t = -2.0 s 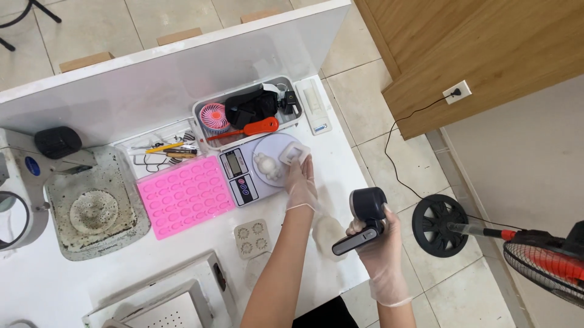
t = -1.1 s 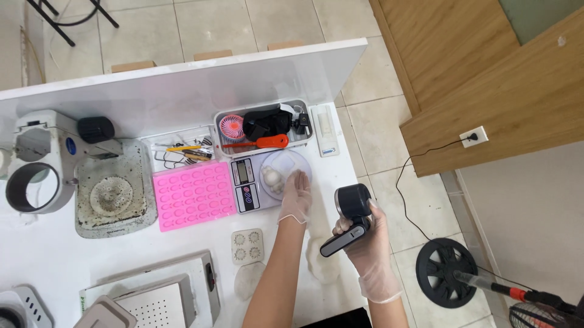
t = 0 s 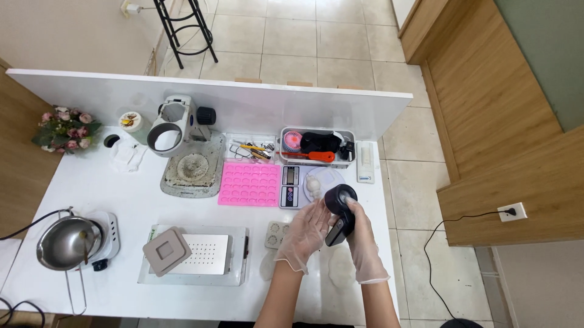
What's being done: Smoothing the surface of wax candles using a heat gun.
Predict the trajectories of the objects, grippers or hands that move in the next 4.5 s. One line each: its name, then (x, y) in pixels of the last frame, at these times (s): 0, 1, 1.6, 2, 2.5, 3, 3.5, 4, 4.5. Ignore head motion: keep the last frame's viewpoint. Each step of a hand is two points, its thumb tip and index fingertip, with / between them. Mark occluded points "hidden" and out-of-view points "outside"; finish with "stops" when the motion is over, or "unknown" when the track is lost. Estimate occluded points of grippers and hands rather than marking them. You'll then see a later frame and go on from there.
black handheld fan: (342, 211) (329, 197) (307, 223) (310, 223) (299, 205) (301, 216) (341, 183) (346, 179) (328, 190)
left hand: (311, 204)/(319, 199) (280, 204)/(286, 199) (303, 204)/(305, 207) (311, 216)/(301, 201) (301, 197)/(292, 183) (282, 210)/(286, 209) (294, 219)/(287, 211) (325, 205)/(299, 181) (326, 202)/(299, 176)
right hand: (352, 199)/(336, 205) (338, 186)/(329, 193) (312, 216)/(312, 220) (301, 240)/(312, 233) (296, 227)/(308, 217) (311, 225)/(320, 215) (331, 203)/(345, 197) (336, 198)/(344, 198) (335, 199)/(344, 192)

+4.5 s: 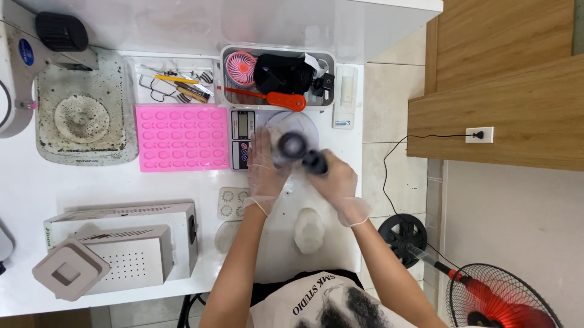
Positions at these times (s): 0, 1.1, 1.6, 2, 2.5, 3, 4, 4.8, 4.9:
black handheld fan: (301, 152) (351, 132) (318, 153) (347, 131) (296, 160) (299, 157) (319, 137) (280, 154) (287, 137)
left hand: (298, 163)/(262, 129) (293, 164)/(265, 127) (293, 169)/(264, 132) (289, 171)/(263, 133) (284, 165)/(262, 131) (278, 171)/(260, 130) stops
right hand: (311, 166)/(322, 154) (324, 163)/(335, 151) (333, 163)/(344, 159) (340, 159)/(352, 153) (317, 155)/(327, 150) (318, 156)/(331, 153) (308, 158)/(323, 158) (278, 174)/(301, 165) (281, 160)/(304, 156)

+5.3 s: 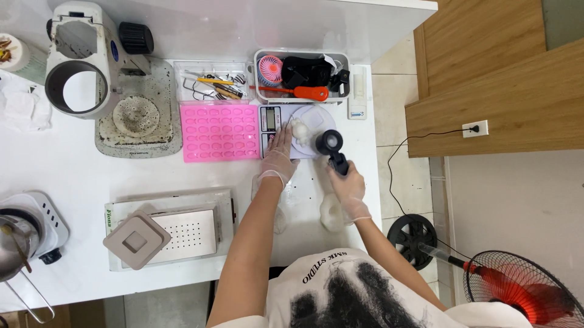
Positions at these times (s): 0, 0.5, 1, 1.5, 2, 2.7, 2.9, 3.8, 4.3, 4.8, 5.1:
black handheld fan: (333, 149) (337, 120) (333, 151) (339, 139) (332, 150) (334, 146) (339, 141) stops
left hand: (299, 161)/(287, 124) (307, 159)/(283, 125) (316, 150)/(284, 124) (313, 145)/(286, 124) (312, 146)/(286, 123) (313, 146)/(285, 123) (314, 144)/(284, 121) (315, 141)/(284, 118) (312, 139)/(283, 116) (312, 150)/(286, 115) (314, 156)/(285, 115)
right hand: (326, 167)/(340, 165) (329, 136)/(342, 139) (327, 168)/(336, 163) (333, 161)/(336, 153) (327, 172)/(326, 159) (325, 167)/(327, 158) (326, 161)/(330, 155) (328, 161)/(331, 154) stops

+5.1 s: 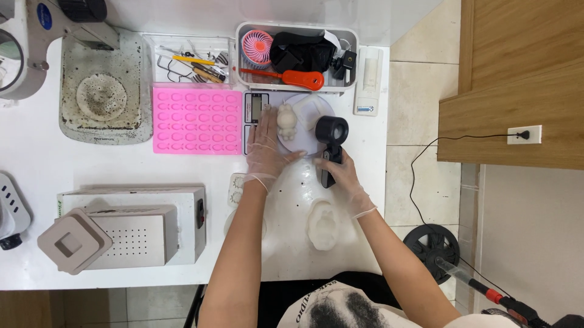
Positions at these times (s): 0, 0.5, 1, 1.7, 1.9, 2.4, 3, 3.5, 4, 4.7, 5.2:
black handheld fan: (331, 141) (311, 128) (311, 129) (314, 135) (313, 137) (304, 142) (307, 139) (308, 138) (307, 138) (309, 143) (309, 134)
right hand: (319, 160)/(323, 152) (304, 153)/(312, 141) (300, 150)/(302, 129) (318, 125)/(311, 141) (314, 127)/(309, 141) (302, 135)/(304, 146) (306, 130)/(303, 140) (307, 129)/(304, 141) (305, 131)/(303, 141) (311, 135)/(312, 141) (312, 126)/(304, 141)

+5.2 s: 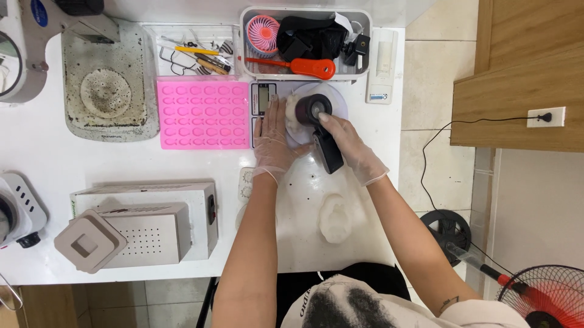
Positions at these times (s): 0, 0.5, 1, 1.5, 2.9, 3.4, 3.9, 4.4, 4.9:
black handheld fan: (318, 125) (318, 129) (318, 129) (315, 130) (322, 86) (315, 102) (349, 125) (325, 144) (338, 146)
right hand: (322, 116)/(313, 132) (322, 120)/(314, 129) (318, 120)/(314, 131) (317, 119)/(312, 132) (323, 119)/(314, 122) (335, 133)/(322, 131) (362, 129)/(339, 122) (344, 135)/(316, 141) (355, 138)/(330, 146)

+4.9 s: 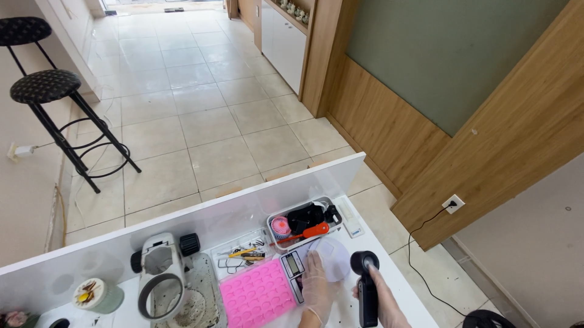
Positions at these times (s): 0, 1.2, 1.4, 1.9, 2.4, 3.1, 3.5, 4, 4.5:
black handheld fan: (366, 278) (339, 274) (340, 274) (335, 276) (342, 271) stops
right hand: (373, 265)/(360, 281) (343, 268)/(339, 279) (343, 268)/(338, 276) (338, 267)/(333, 276) (343, 258)/(337, 268) (344, 259)/(337, 265) (344, 258)/(336, 262) (347, 254)/(337, 268) (345, 254)/(337, 274)

